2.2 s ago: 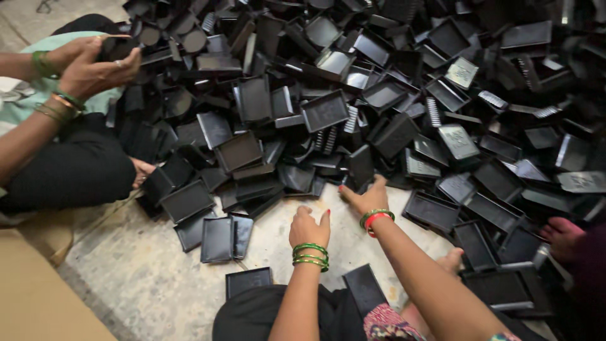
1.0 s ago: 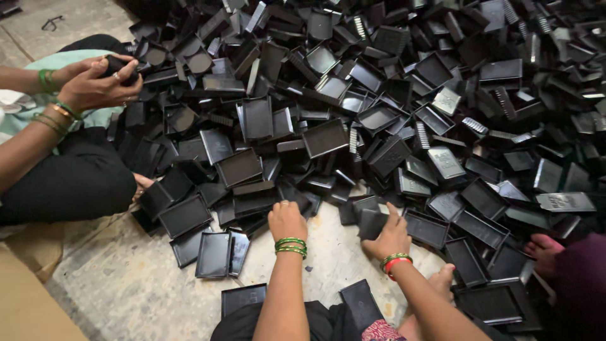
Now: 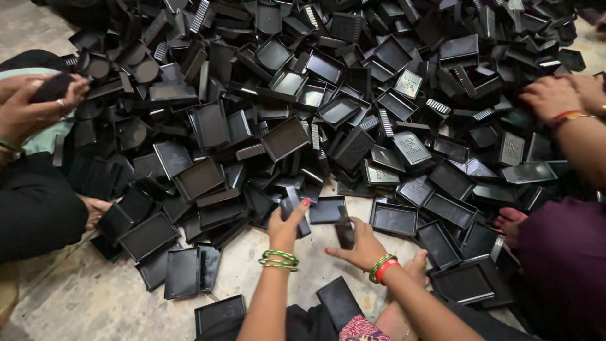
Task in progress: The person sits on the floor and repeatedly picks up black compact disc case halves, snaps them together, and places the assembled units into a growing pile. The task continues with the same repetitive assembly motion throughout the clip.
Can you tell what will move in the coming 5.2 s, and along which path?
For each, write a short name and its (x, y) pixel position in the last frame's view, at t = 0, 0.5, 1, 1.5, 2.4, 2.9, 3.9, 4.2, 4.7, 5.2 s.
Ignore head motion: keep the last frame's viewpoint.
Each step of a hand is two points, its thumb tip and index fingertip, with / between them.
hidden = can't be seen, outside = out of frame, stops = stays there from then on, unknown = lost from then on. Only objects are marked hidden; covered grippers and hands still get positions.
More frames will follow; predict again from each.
black plastic case half: (345, 230) (394, 205) (323, 237) (319, 233) (339, 296) (342, 300) (342, 300) (342, 300) hidden hidden
black plastic case half: (294, 213) (299, 216) (319, 236) (321, 229) (339, 295) hidden hidden hidden hidden hidden
black plastic case half: hidden (296, 259) (296, 259) (296, 259) (296, 259) (311, 252) (317, 236) (304, 245) (341, 286) (345, 304)
black plastic case half: (353, 149) (353, 149) (353, 149) (353, 149) (353, 149) (347, 150) (339, 223) (327, 232) (347, 285) hidden
black plastic case half: (328, 209) (328, 209) (328, 209) (328, 209) (328, 209) (328, 209) (328, 209) (328, 209) (328, 209) (316, 215)
left hand: (307, 198)/(300, 199) (294, 212)/(303, 207) (296, 219)/(327, 214) (303, 219)/(329, 217) (345, 282)/(322, 290) (315, 240)/(317, 231) (337, 228)/(334, 214) (324, 215)/(315, 223) (340, 243)/(322, 258) (282, 218)/(269, 206)
right hand: (328, 252)/(351, 217) (384, 212)/(391, 194) (321, 235)/(328, 204) (325, 240)/(325, 206) (339, 289)/(347, 273) (360, 159)/(339, 136) (344, 217)/(336, 201) (341, 225)/(329, 223) (349, 268)/(349, 273) (318, 223)/(319, 187)

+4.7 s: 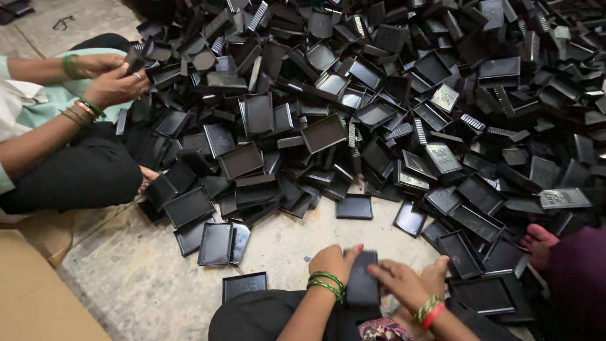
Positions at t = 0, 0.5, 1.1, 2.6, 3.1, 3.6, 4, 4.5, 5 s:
black plastic case half: (363, 278) (365, 298) stops
black plastic case half: (353, 207) (345, 208) (387, 243) (373, 225) (348, 230) (343, 232) (354, 248) (348, 280) (343, 281)
black plastic case half: hidden (290, 187) (287, 187) (346, 214) (349, 232) (343, 234) (346, 244) (342, 272) (336, 273)
left hand: (360, 243)/(340, 256) (307, 212)/(297, 199) (293, 200)/(291, 198) (363, 228)/(351, 199) (322, 200)/(354, 205) (323, 207)/(349, 212) (348, 221)/(345, 223) (330, 238)/(331, 252) (313, 232)/(324, 250)
right hand: (367, 269)/(365, 274) (341, 221)/(346, 186) (371, 254)/(394, 220) (395, 214)/(354, 202) (344, 225)/(350, 192) (345, 221)/(342, 198) (358, 223)/(356, 202) (349, 248)/(355, 256) (345, 251)/(349, 251)

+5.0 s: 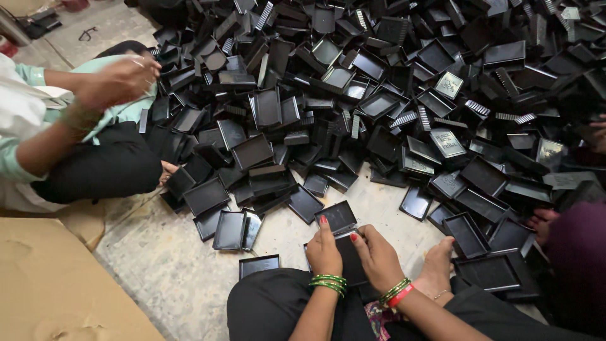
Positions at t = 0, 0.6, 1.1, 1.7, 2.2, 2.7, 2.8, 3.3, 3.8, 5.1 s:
black plastic case half: (349, 259) (349, 244) (351, 236) (353, 234) (356, 228) (352, 232) (352, 233) (368, 227) (370, 278) (368, 283)
black plastic case half: (346, 259) (345, 243) (345, 235) (346, 233) (341, 236) (343, 231) (344, 232) (359, 219) (366, 276) hidden
black plastic case half: (312, 257) (312, 257) (312, 257) (312, 257) (312, 257) (312, 257) (312, 257) (312, 257) (312, 257) (324, 210)
left hand: (323, 220)/(334, 238) (322, 219)/(346, 224) (328, 219)/(340, 223) (332, 222)/(341, 221) (321, 218)/(330, 214) (327, 221)/(338, 218) (328, 222)/(340, 219) (356, 221)/(348, 222) (364, 258)/(349, 267) (322, 208)/(316, 195)
right hand: (354, 237)/(358, 238) (354, 233)/(347, 216) (352, 255)/(351, 220) (355, 254)/(356, 220) (356, 251)/(360, 211) (351, 252)/(357, 211) (351, 254)/(355, 212) (365, 233)/(373, 202) (374, 250)/(382, 251) (349, 219)/(345, 209)

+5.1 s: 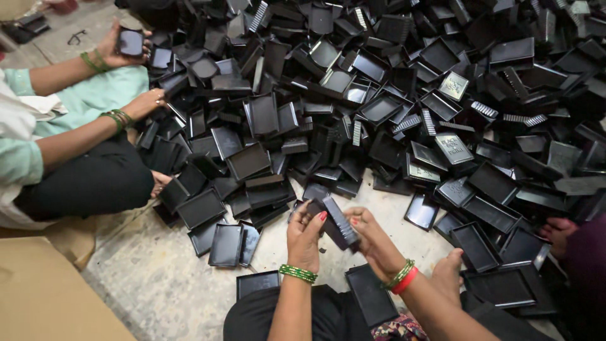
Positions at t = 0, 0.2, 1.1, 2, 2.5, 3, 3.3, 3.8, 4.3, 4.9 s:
black plastic case half: (341, 220) (350, 219) (348, 240) (389, 296) hidden hidden hidden hidden hidden hidden
black plastic case half: (325, 220) (328, 226) (338, 241) (387, 297) hidden hidden hidden hidden hidden hidden
black plastic case half: hidden hidden hidden hidden (295, 170) (274, 269) (283, 270) (316, 214) (343, 213) (340, 206)
black plastic case half: hidden hidden hidden hidden (351, 170) (348, 170) (349, 158) (357, 181) (357, 210) (347, 204)
left hand: (323, 215)/(317, 201) (327, 214)/(327, 205) (329, 209)/(329, 222) (342, 154)/(324, 147) (306, 174)/(295, 170) (301, 253)/(281, 238) (297, 245)/(284, 238) (331, 222)/(313, 213) (345, 211)/(345, 194) (330, 205)/(343, 191)
right hand: (351, 226)/(346, 215) (354, 222)/(353, 203) (350, 253)/(346, 232) (368, 197)/(376, 185) (334, 170)/(352, 165) (339, 173)/(354, 155) (327, 156)/(369, 153) (350, 167)/(355, 163) (360, 230)/(353, 183) (350, 232)/(351, 186)

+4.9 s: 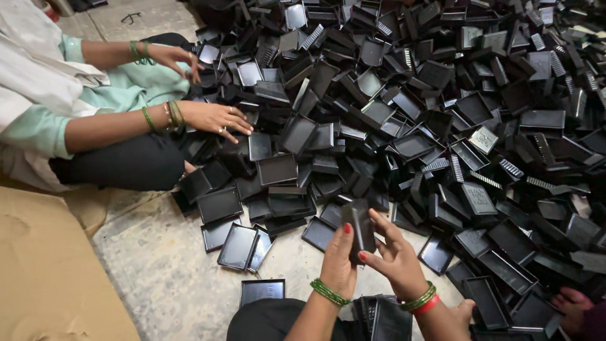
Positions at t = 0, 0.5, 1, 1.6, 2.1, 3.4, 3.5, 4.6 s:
black plastic case half: (357, 230) (369, 245) (386, 315) (348, 233) hidden hidden hidden hidden
black plastic case half: (365, 230) (373, 247) (386, 319) (350, 238) hidden hidden hidden hidden
black plastic case half: hidden hidden hidden hidden hidden (339, 239) (341, 241) (364, 243)
left hand: (349, 228)/(362, 217) (367, 250)/(370, 250) (388, 314)/(356, 307) (356, 237)/(308, 207) (120, 285)/(9, 317) (336, 224)/(337, 225) (336, 223)/(337, 224) (368, 228)/(376, 227)
right hand: (362, 259)/(371, 213) (389, 238)/(385, 241) (399, 320)/(404, 312) (356, 236)/(338, 227) outside (361, 234)/(363, 225) (370, 229)/(368, 223) (376, 245)/(376, 222)

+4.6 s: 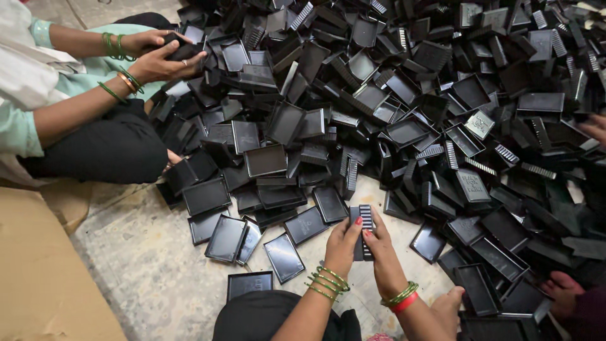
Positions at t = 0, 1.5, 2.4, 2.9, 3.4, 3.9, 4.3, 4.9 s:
black plastic case half: (284, 258) (284, 258) (284, 258) (284, 258) (284, 258) (284, 258) (284, 258) (273, 246)
black plastic case half: (356, 232) (346, 244) (373, 305) stops
black plastic case half: (365, 231) (353, 243) hidden hidden hidden hidden hidden hidden
black plastic case half: (306, 225) (306, 225) (309, 222) (361, 234) (370, 244) (370, 240) (363, 252) (386, 299)
black plastic case half: (347, 176) (347, 176) (353, 168) (369, 233) (381, 244) (377, 242) (370, 254) hidden
left hand: (361, 217)/(369, 215) (337, 211)/(341, 220) (317, 221)/(306, 197) (362, 221)/(361, 218) (375, 236)/(373, 223) (376, 233)/(364, 222) (363, 227)/(351, 241) (297, 235)/(260, 229)
right hand: (369, 233)/(370, 210) (356, 247)/(351, 224) (337, 171)/(360, 163) (380, 218)/(360, 214) (392, 219)/(377, 206) (389, 222)/(377, 205) (372, 247)/(366, 243) (360, 228)/(375, 217)

